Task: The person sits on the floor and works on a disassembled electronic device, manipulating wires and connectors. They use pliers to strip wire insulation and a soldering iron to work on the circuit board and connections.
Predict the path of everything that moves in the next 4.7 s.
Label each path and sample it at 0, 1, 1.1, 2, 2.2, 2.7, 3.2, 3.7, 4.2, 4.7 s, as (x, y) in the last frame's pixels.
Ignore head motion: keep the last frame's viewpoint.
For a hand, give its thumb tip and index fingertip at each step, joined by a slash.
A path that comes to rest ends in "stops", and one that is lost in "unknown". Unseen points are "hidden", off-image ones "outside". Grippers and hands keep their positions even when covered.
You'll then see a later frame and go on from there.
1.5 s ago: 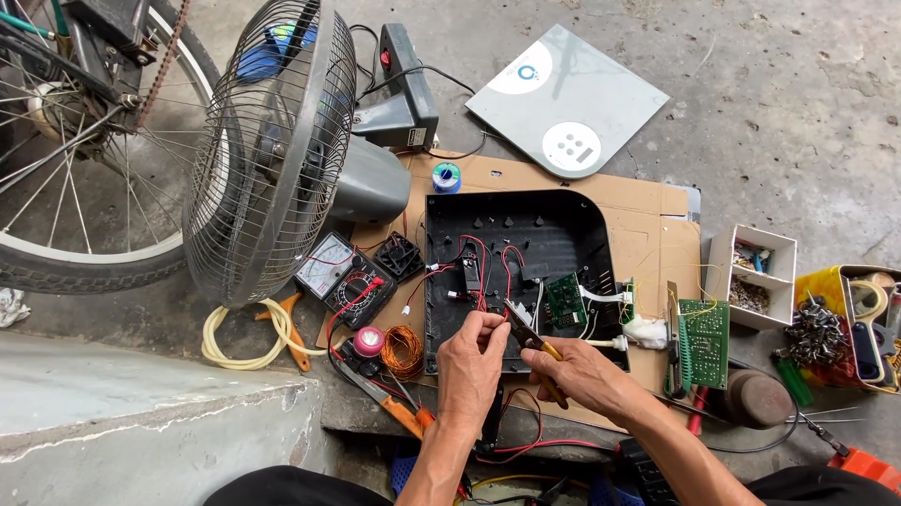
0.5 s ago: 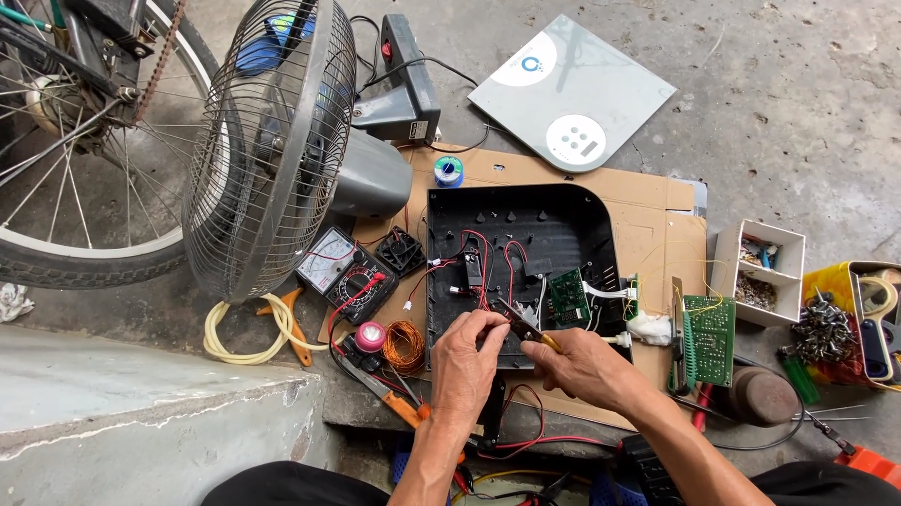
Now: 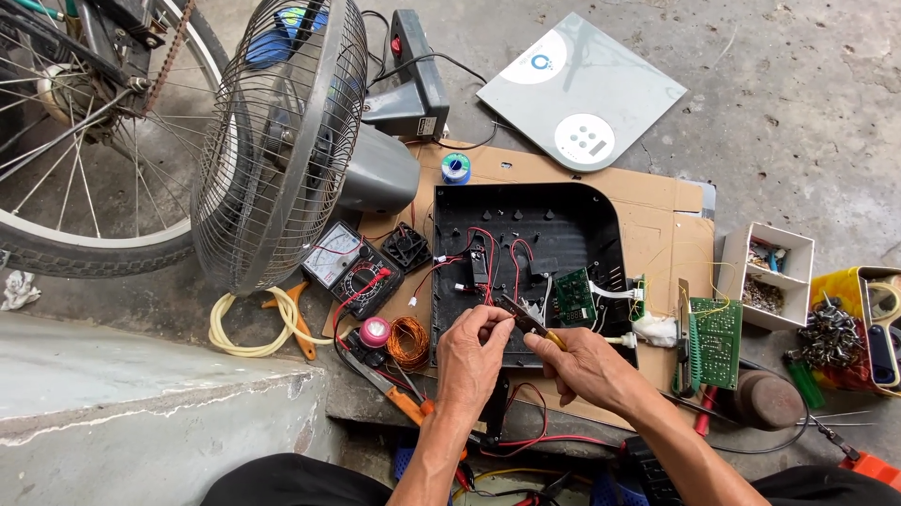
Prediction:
yellow-handled wire stripper pliers: (536, 327) (533, 330) (533, 330) (534, 330) (542, 318) (563, 302) (556, 302) (561, 334) (577, 425) (577, 425)
small white and metal valve with cream tube: (531, 311) (531, 311) (531, 311) (531, 311) (517, 324) (527, 321) (523, 324) (510, 323) stops
thin red wires: (493, 302) (492, 304) (492, 304) (492, 304) (493, 303) (503, 301) (502, 303) (487, 313) (474, 326) (474, 326)
left hand: (511, 322)/(511, 325) (509, 321)/(509, 324) (508, 321)/(509, 324) (509, 322)/(510, 323) (510, 320)/(512, 318) (517, 318)/(519, 312) (522, 318)/(521, 316) (470, 300)/(471, 299) (434, 312)/(438, 302) (457, 358)/(443, 333)
right hand: (528, 336)/(552, 374) (525, 346)/(552, 372) (525, 347)/(546, 376) (526, 343)/(549, 374) (532, 331)/(546, 371) (542, 320)/(534, 321) (530, 323)/(527, 325) (556, 356)/(566, 371) (561, 396)/(569, 372) (528, 333)/(539, 345)

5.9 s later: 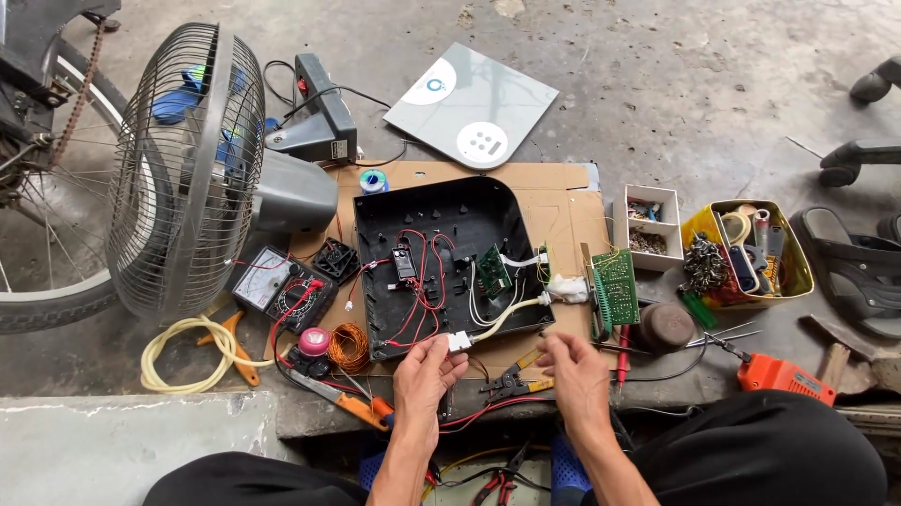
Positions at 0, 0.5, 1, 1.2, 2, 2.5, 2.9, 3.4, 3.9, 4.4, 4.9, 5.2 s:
small green circuit board with ribbon cable: (493, 271) (493, 271) (493, 271) (493, 271) (493, 271) (493, 271) (495, 269) (591, 190) (533, 206) stops
left hand: (442, 337)/(447, 335) (441, 342)/(447, 340) (433, 338)/(443, 329) (447, 346)/(442, 331) (443, 344)/(440, 326) (441, 346)/(438, 329) (440, 345)/(441, 329) (441, 345)/(442, 333) (439, 333)/(433, 320) (451, 271)/(451, 248) (422, 271)/(423, 267) (408, 293)/(409, 300)
right hand: (550, 339)/(539, 339) (545, 298)/(546, 293) (544, 299)/(546, 293) (544, 301)/(547, 291) (543, 300)/(544, 294) (532, 277)/(531, 279) (499, 260)/(503, 253) (595, 189)/(603, 194) (575, 223)/(590, 205) (626, 167)/(627, 137) (559, 172)/(560, 150) (527, 173)/(525, 153)

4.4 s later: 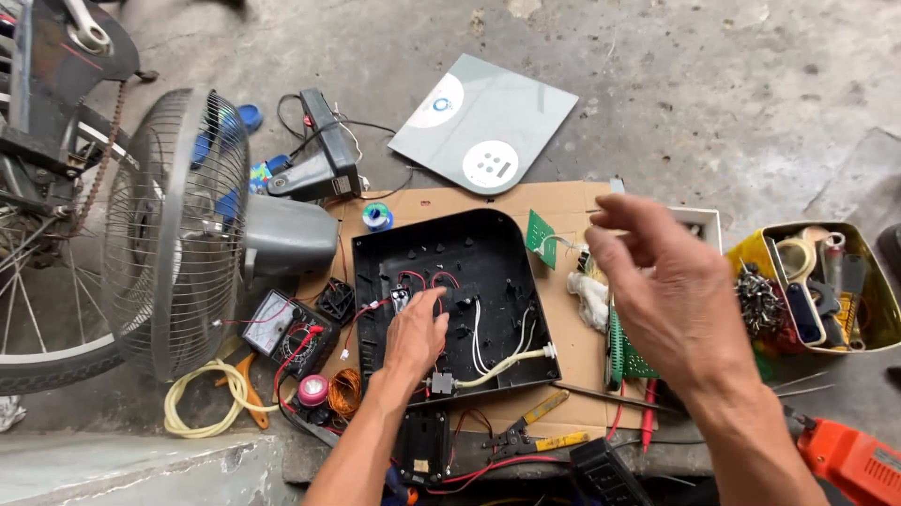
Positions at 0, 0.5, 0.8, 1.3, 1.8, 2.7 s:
thin red wires: (410, 367) (412, 367) (405, 363) (417, 362) (415, 358) (385, 359)
left hand: (444, 320)/(444, 294) (412, 321)/(416, 314) (397, 346)/(401, 352) (409, 348)/(414, 350) (406, 345)/(406, 341) (362, 364)/(362, 360)
right hand: (593, 244)/(598, 201) (520, 243)/(524, 213) (482, 246)/(484, 217) (485, 254)/(488, 233) (482, 261)/(483, 239) (480, 267)/(483, 242)

